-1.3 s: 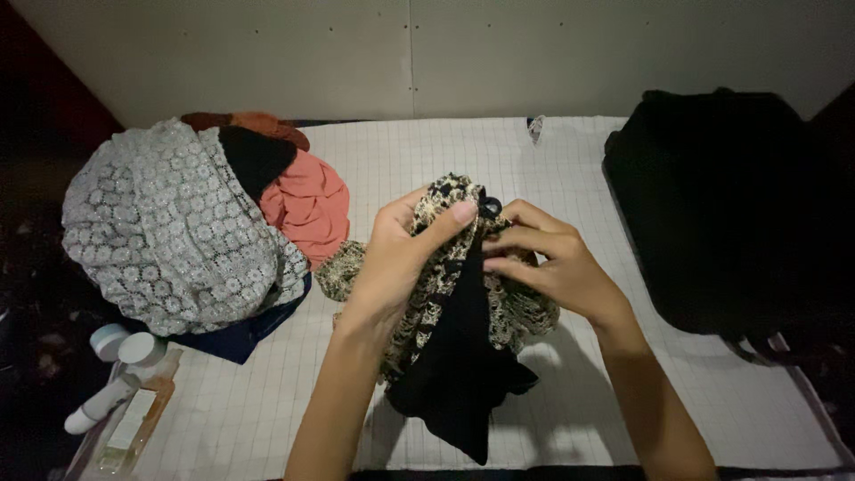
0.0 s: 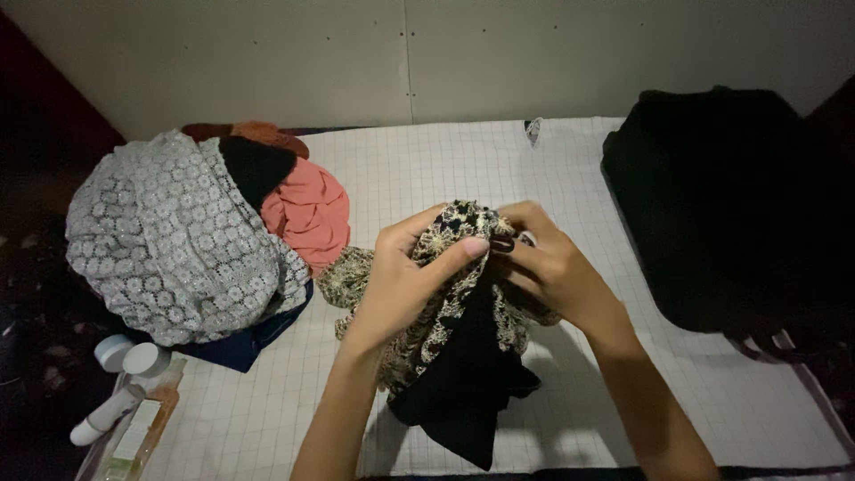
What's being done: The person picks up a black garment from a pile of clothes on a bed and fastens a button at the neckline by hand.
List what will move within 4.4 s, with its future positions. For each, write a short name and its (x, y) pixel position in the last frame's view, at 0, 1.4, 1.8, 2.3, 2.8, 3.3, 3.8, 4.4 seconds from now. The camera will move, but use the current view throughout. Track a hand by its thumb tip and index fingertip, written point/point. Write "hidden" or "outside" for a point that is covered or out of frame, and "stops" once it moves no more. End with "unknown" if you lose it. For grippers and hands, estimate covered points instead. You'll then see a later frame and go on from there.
black garment with beige lace: (457, 334) (449, 320) (448, 318) (449, 320) (446, 323) (445, 323) (446, 324) (440, 318)
left hand: (482, 242)/(481, 238) (481, 242)/(467, 226) (469, 236)/(457, 223) (465, 240)/(457, 227) (462, 244)/(458, 242) (455, 240)/(457, 233) (451, 236)/(454, 221) (433, 217)/(431, 208)
right hand: (486, 268)/(483, 243) (503, 233)/(501, 220) (494, 241)/(490, 218) (502, 235)/(489, 224) (495, 238)/(485, 231) (491, 248)/(480, 229) (484, 267)/(482, 228) (469, 286)/(467, 274)

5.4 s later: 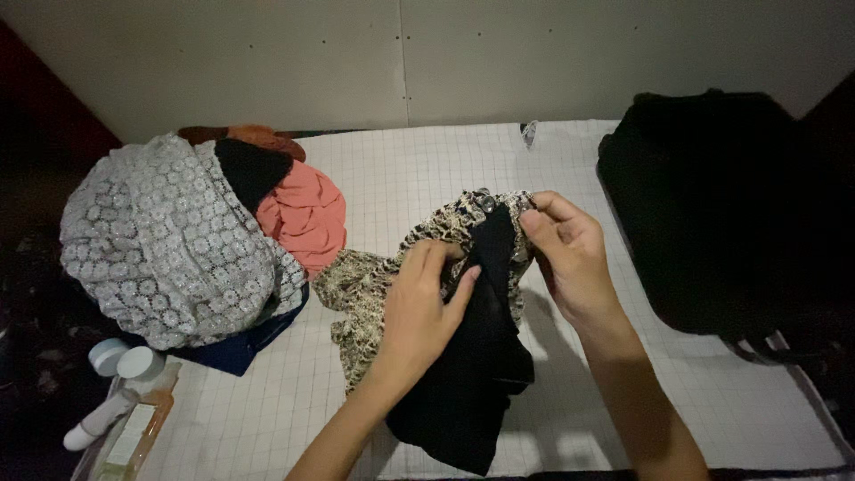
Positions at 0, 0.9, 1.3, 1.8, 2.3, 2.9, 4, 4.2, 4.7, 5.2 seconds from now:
left hand: (472, 271)/(456, 255) (442, 251)/(436, 250) (450, 237)/(441, 235) (460, 246)/(447, 234) (456, 252)/(447, 235) (459, 258)/(462, 237) (468, 277)/(470, 255) (469, 273)/(470, 253) (466, 268)/(468, 251) (466, 267)/(461, 252)
right hand: (526, 218)/(512, 216) (516, 224)/(511, 214) (484, 252)/(488, 228) (485, 255)/(486, 237) (490, 252)/(488, 235) (492, 255)/(487, 241) (487, 266)/(480, 253) (489, 265)/(483, 253) stops

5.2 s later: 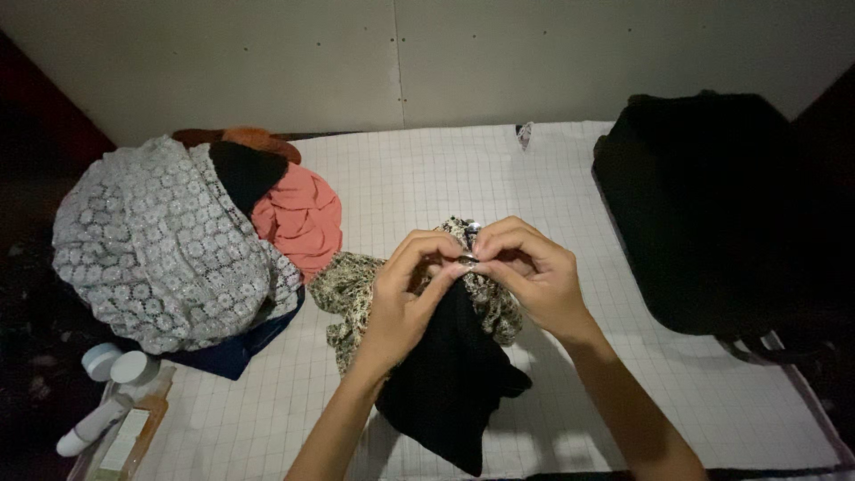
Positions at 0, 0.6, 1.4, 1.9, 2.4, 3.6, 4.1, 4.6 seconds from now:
right hand: (480, 268)/(479, 259) (479, 265)/(478, 255) (480, 261)/(474, 241) (481, 263)/(473, 241) (476, 263)/(468, 245) (478, 266)/(471, 242) (480, 256)/(472, 240) (498, 234)/(494, 214)

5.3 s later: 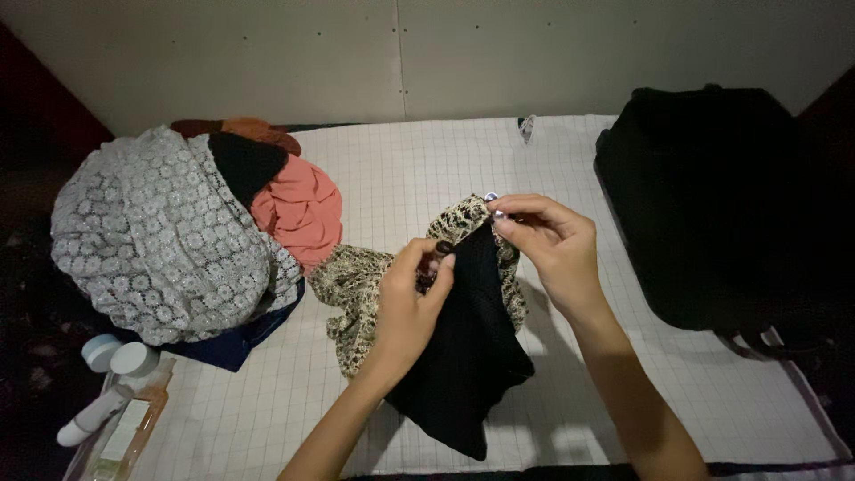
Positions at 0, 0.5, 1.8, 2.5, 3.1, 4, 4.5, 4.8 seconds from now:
left hand: (452, 261)/(442, 248) (449, 238)/(450, 237) (455, 251)/(443, 245) (464, 261)/(449, 249) (454, 259)/(450, 244) (464, 271)/(465, 254) stops
right hand: (502, 224)/(498, 207) (480, 248)/(477, 223) (489, 264)/(483, 240) (487, 259)/(488, 236) (490, 259)/(485, 247) (488, 259)/(489, 247) (492, 264)/(489, 250) (487, 273)/(486, 251)

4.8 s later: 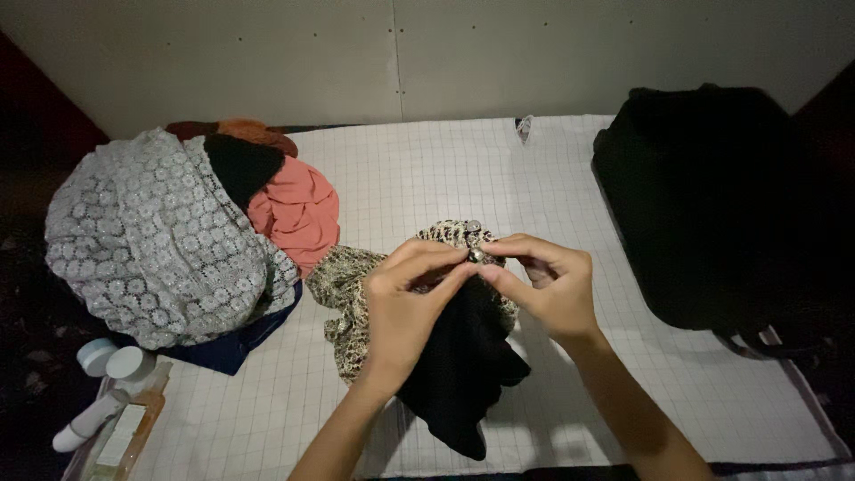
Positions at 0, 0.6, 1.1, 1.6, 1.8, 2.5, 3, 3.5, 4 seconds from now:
right hand: (488, 273)/(487, 250) (490, 260)/(485, 244) (488, 262)/(484, 242) (490, 264)/(484, 244) (490, 263)/(484, 244) (490, 260)/(482, 248) (487, 258)/(478, 247) (483, 268)/(474, 258) (482, 267)/(471, 257)

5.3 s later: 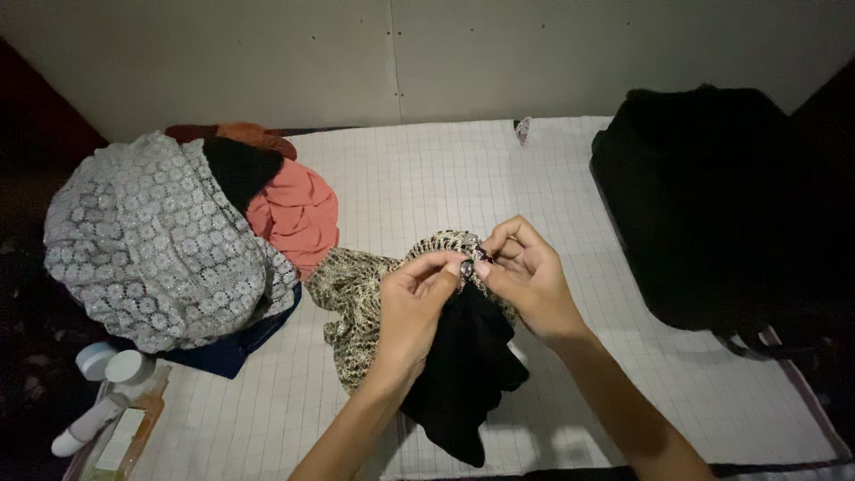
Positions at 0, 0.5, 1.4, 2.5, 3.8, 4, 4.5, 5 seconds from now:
left hand: (457, 267)/(468, 260) (456, 266)/(451, 239) (460, 266)/(453, 262) (472, 285)/(467, 289) (463, 284)/(468, 284) (463, 286)/(466, 283) (461, 283)/(459, 288) (461, 284)/(459, 288)
right hand: (478, 266)/(491, 252) (475, 271)/(479, 244) (478, 277)/(481, 255) (485, 287)/(491, 258) (482, 284)/(475, 268) (482, 286)/(474, 269) (479, 289)/(467, 276) (478, 289)/(469, 276)

